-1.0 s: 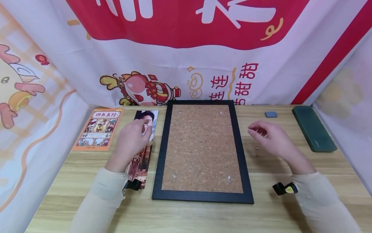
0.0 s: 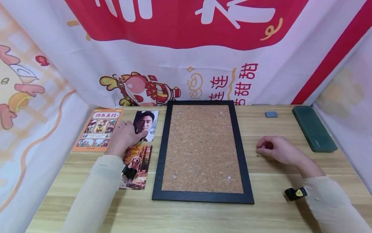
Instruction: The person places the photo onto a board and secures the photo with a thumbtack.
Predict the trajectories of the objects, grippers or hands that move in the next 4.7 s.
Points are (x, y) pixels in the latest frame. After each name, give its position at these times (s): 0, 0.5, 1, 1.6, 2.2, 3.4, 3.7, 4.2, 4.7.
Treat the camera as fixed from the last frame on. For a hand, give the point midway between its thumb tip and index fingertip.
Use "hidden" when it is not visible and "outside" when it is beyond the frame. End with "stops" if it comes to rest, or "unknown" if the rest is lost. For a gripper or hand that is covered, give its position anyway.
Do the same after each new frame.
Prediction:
portrait photo of a man: (145, 126) (145, 125) (146, 124) (146, 120) (163, 118) (189, 121) (195, 121) (200, 121) (200, 121)
small metal thumbtack: (257, 149) (255, 149) (254, 148) (252, 144) (248, 141) (233, 130) (228, 129) (222, 126) (210, 115)
left hand: (135, 128) (134, 126) (134, 123) (135, 116) (151, 114) (179, 116) (185, 115) (189, 117) (190, 117)
right hand: (254, 149) (253, 149) (251, 148) (249, 145) (246, 141) (231, 130) (226, 130) (219, 127) (207, 116)

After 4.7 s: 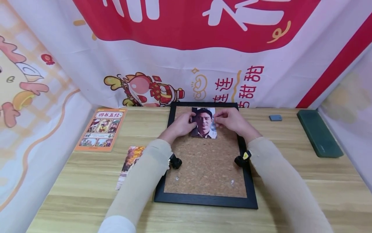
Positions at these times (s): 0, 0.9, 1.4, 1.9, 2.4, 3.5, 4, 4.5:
small metal thumbtack: (214, 117) (204, 109) stops
left hand: (193, 119) (194, 119) (194, 119) (193, 119) (194, 119) (192, 118) (183, 117) (173, 123)
right hand: (211, 118) (201, 108) (201, 108) (201, 108) (201, 110) (203, 110) (208, 110) (223, 117)

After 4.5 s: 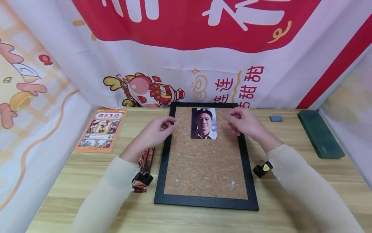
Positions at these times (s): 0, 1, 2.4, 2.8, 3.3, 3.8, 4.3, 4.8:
photo of a golden retriever: (145, 167) (145, 167) (140, 172) (140, 175) (139, 172) (136, 167) (153, 168) (167, 168)
small metal thumbtack: hidden (263, 160) (260, 161) (260, 161) (261, 157) (259, 158) (254, 153) (247, 151)
left hand: (173, 124) (143, 145) (129, 160) (128, 161) (128, 159) (125, 154) (139, 152) (151, 152)
right hand: (224, 118) (248, 140) (257, 161) (257, 161) (257, 158) (256, 159) (251, 154) (244, 153)

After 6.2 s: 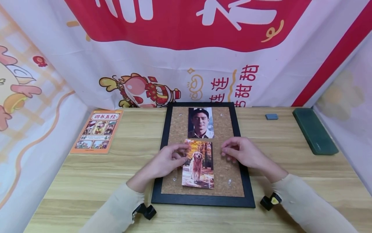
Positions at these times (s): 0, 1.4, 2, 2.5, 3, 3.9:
small metal thumbtack: (221, 148) (201, 142) stops
right hand: (220, 149) (199, 143) stops

